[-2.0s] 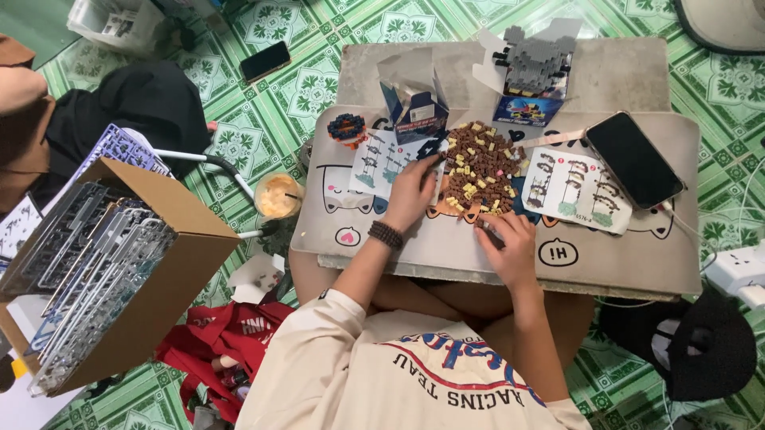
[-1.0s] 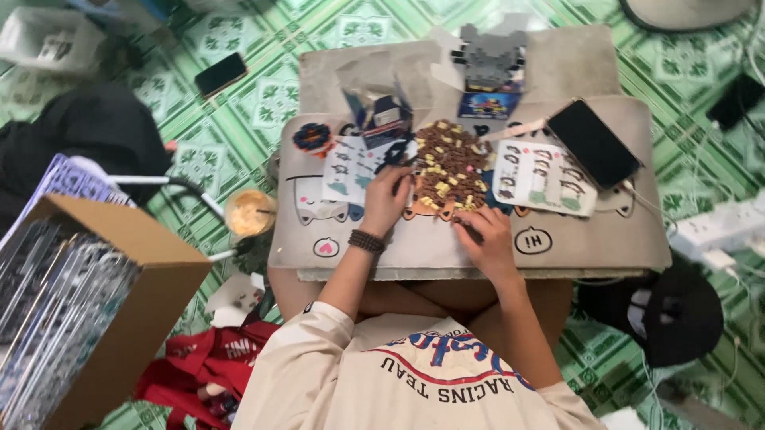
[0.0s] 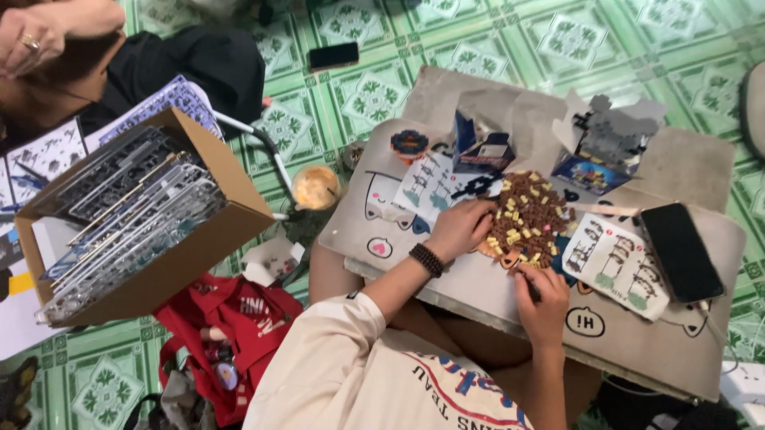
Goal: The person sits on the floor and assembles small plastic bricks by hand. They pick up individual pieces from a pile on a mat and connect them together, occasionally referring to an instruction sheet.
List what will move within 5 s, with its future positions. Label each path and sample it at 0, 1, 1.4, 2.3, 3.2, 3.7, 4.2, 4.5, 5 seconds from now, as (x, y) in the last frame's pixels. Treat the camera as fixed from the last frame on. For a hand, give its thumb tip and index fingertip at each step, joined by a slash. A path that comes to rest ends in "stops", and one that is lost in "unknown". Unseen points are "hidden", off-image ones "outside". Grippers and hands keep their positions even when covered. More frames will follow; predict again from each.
small brown brick assembly: (514, 270) (511, 266) (543, 270) (542, 245) hidden hidden (527, 272) stops
left hand: (489, 219)/(495, 208) (499, 243)/(503, 216) (541, 368)/(531, 362) (480, 327)/(477, 323) (508, 273)/(512, 262) (512, 270)/(521, 265) (518, 272)/(523, 268) (514, 267)/(525, 262) (500, 260)/(510, 255)
right hand: (519, 274)/(517, 266) (514, 276)/(519, 266) (543, 279)/(545, 275) (565, 267)/(562, 265) (567, 261)/(577, 242) (549, 289)/(557, 274) (527, 283)/(530, 275) (521, 286)/(525, 283) (528, 284)/(530, 275)

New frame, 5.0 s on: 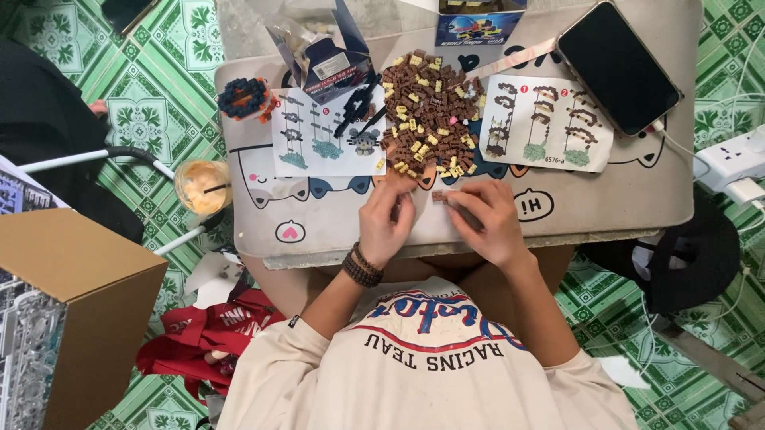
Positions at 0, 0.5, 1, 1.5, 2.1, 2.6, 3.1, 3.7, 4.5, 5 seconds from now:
right hand: (450, 207)/(447, 196) (445, 208)/(448, 196) (445, 209)/(443, 197) (447, 202)/(446, 191) (456, 199)/(449, 189) (464, 199)/(456, 190) (456, 208)/(444, 200) (455, 208)/(449, 193) (442, 211)/(440, 184) (441, 200)/(438, 179)

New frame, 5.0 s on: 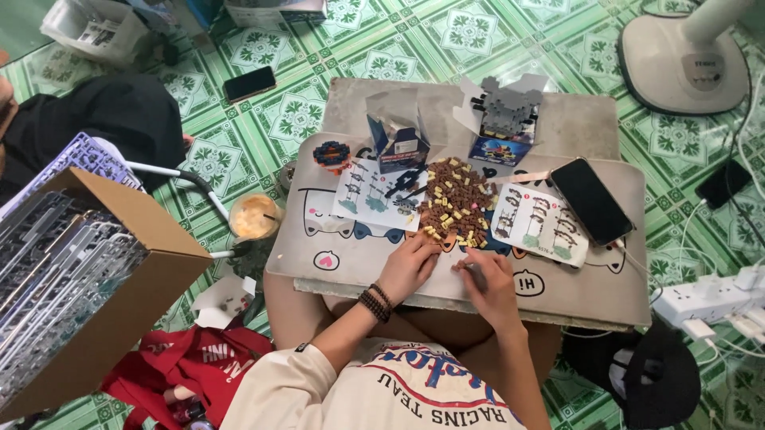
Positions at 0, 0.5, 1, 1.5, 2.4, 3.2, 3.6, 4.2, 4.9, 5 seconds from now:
small brown brick assembly: (459, 265) (462, 263) (462, 264) (475, 269) (480, 264) (452, 252) (488, 263) (486, 259) (490, 251) (490, 251)
left hand: (437, 254)/(440, 251) (437, 257)/(440, 254) (436, 258)/(439, 255) (435, 259)/(439, 257) (437, 258)/(453, 239) (443, 224)/(444, 223) (444, 258)/(443, 253) (459, 255)/(465, 250) (458, 247)/(467, 244) (459, 247)/(467, 244)
right hand: (463, 270)/(465, 250) (469, 270)/(475, 247) (470, 269)/(477, 249) (484, 272)/(492, 254) (484, 271)/(488, 259) (453, 255)/(454, 256) (489, 270)/(489, 262) (486, 264)/(488, 258) (510, 217)/(514, 199) (509, 217)/(514, 200)

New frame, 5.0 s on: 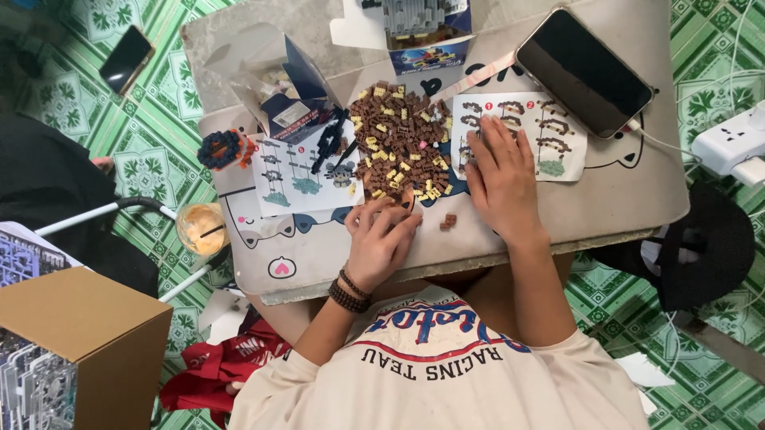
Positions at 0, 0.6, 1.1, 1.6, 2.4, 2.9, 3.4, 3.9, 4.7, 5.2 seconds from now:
small brown brick assembly: (448, 222) (448, 222) (436, 225) (447, 223) (419, 201) stops
tiny brown brick: hidden hidden (431, 222) (437, 224) (396, 206) (396, 206) (396, 206) (401, 206) (409, 206) hidden
left hand: (411, 226)/(420, 218) (417, 229)/(421, 220) (431, 229)/(432, 221) (437, 230)/(439, 209) (430, 238)/(425, 238) (398, 195)/(396, 192) (397, 165)/(405, 152) (398, 208)/(398, 204) (404, 207)/(408, 199) (413, 196)/(410, 194)
right hand: (465, 163)/(466, 136) (469, 218)/(462, 211) (447, 227)/(441, 226) (448, 229)/(452, 219) (441, 239)/(440, 229) (446, 218)/(440, 210) (438, 201)/(433, 196) (425, 183)/(420, 176) (428, 206)/(422, 199) (425, 220)/(418, 213)

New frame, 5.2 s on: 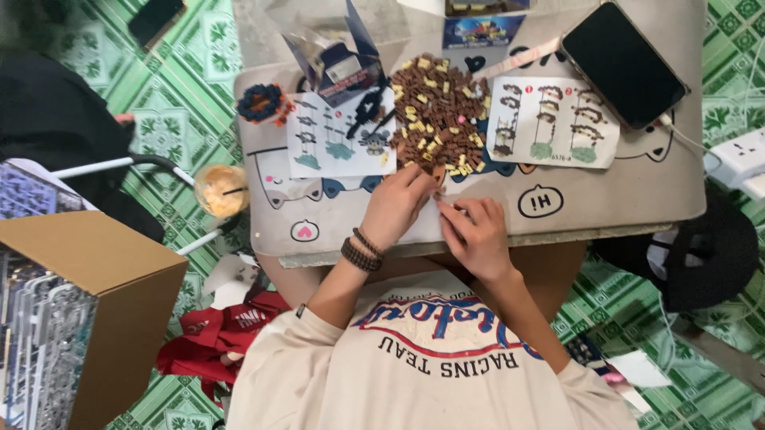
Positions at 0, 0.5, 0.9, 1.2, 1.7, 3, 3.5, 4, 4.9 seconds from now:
left hand: (434, 189)/(432, 188) (438, 191)/(439, 190) (433, 197)/(436, 192) (434, 194)/(439, 191) (437, 193)/(441, 190) (437, 204)/(442, 194) (421, 210)/(437, 193) (385, 155)/(390, 148) (389, 150)/(389, 140)
right hand: (444, 215)/(439, 207) (442, 204)/(443, 203) (449, 202)/(447, 196) (449, 199)/(446, 199) (449, 200)/(449, 200) (451, 200)/(452, 199) (445, 200)/(450, 196) (438, 204)/(440, 194) (450, 200)/(444, 199)

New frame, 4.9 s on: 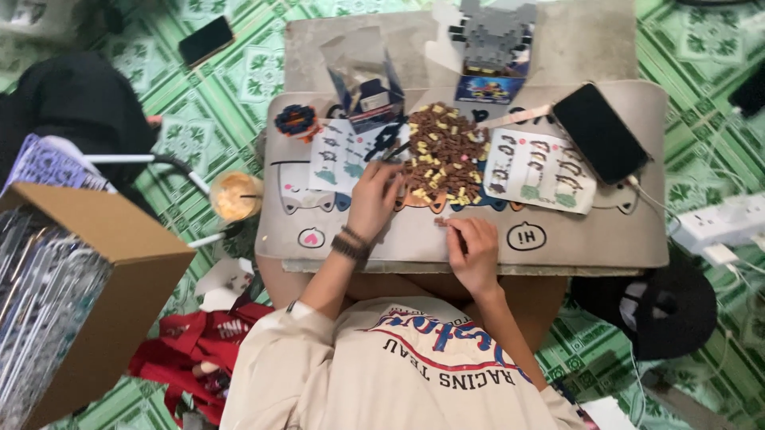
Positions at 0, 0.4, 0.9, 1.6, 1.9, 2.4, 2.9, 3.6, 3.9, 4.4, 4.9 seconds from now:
tiny brown brick: (404, 171) (441, 235) (444, 220) hidden hidden hidden hidden hidden hidden hidden hidden
left hand: (401, 177)/(401, 169) (439, 234)/(444, 232) (444, 228)/(434, 213) (438, 231)/(434, 213) (440, 231)/(439, 213) (440, 235)/(441, 220) (435, 233)/(440, 219) (435, 234)/(443, 225) (436, 234)/(436, 231) stops
right hand: (451, 227)/(446, 225) (442, 240)/(442, 228) (450, 224)/(451, 214) (446, 231)/(452, 223) (459, 233)/(458, 224) (449, 234)/(453, 227) stops

